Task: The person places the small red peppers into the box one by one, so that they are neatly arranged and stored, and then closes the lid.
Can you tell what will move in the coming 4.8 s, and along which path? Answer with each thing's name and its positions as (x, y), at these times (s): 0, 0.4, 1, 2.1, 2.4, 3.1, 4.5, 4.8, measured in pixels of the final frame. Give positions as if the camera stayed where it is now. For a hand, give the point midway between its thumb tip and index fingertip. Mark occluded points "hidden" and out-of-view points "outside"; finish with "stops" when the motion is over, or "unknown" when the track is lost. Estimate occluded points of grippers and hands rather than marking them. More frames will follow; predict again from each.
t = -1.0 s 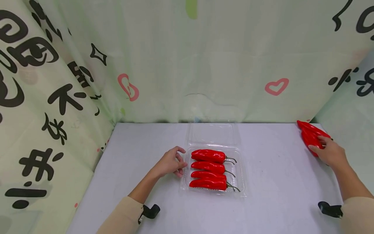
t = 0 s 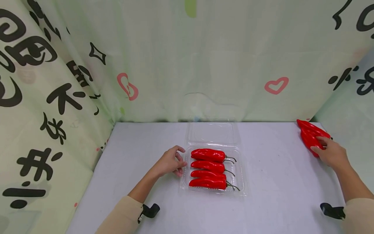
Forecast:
red chili pepper: (310, 141) (306, 141) (296, 139) (265, 141) (257, 143) (242, 147) (213, 161) (211, 163)
right hand: (318, 144) (315, 144) (302, 142) (270, 142) (263, 144) (249, 148) (222, 162) (220, 163)

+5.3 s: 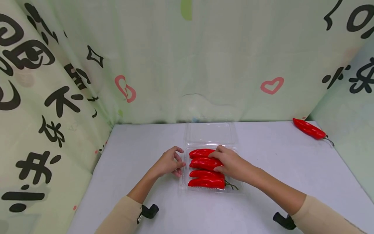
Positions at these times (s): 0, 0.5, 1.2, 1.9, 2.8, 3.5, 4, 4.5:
right hand: (216, 164) (216, 165) (215, 165) (216, 164) (221, 163) (253, 148) (282, 140) (309, 134)

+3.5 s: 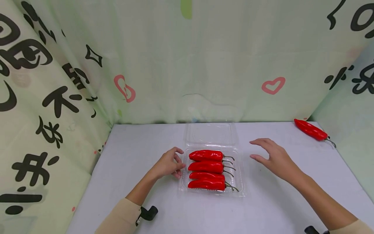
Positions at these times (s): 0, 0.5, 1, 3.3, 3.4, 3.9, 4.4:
red chili pepper: (311, 130) (311, 130) (311, 130) (305, 133) (305, 133) (302, 134) (295, 135)
right hand: (254, 150) (283, 141) (310, 135) (313, 137) (313, 137) (310, 137) (302, 137)

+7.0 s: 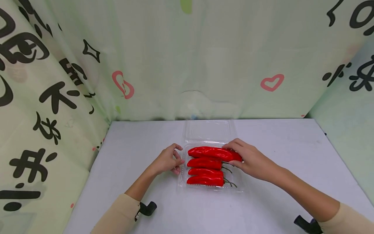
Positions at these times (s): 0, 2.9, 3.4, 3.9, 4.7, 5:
red chili pepper: (223, 155) (205, 171) (205, 170) (210, 167) stops
right hand: (230, 155) (213, 171) (216, 164) (223, 144) (232, 125) (235, 121)

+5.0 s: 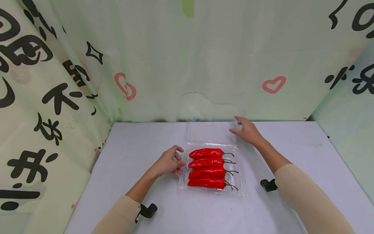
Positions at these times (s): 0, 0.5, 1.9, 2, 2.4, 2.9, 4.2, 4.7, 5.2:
clear plastic clamshell box: (212, 161) (212, 161) (214, 152) (214, 151) (214, 146) (214, 142) (213, 145) stops
left hand: (190, 157) (190, 157) (193, 153) (193, 152) (194, 147) (194, 142) (189, 137) (186, 142) (189, 155)
right hand: (236, 123) (238, 124) (242, 111) (243, 110) (246, 106) (249, 110) (251, 142) (250, 150) (249, 156)

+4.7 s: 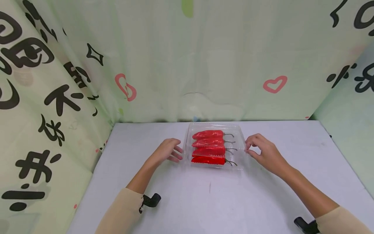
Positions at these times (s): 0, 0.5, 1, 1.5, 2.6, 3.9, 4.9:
left hand: (186, 142) (189, 155) (190, 160) (190, 162) stops
right hand: (250, 150) (250, 156) (251, 154) (249, 165) (246, 167) stops

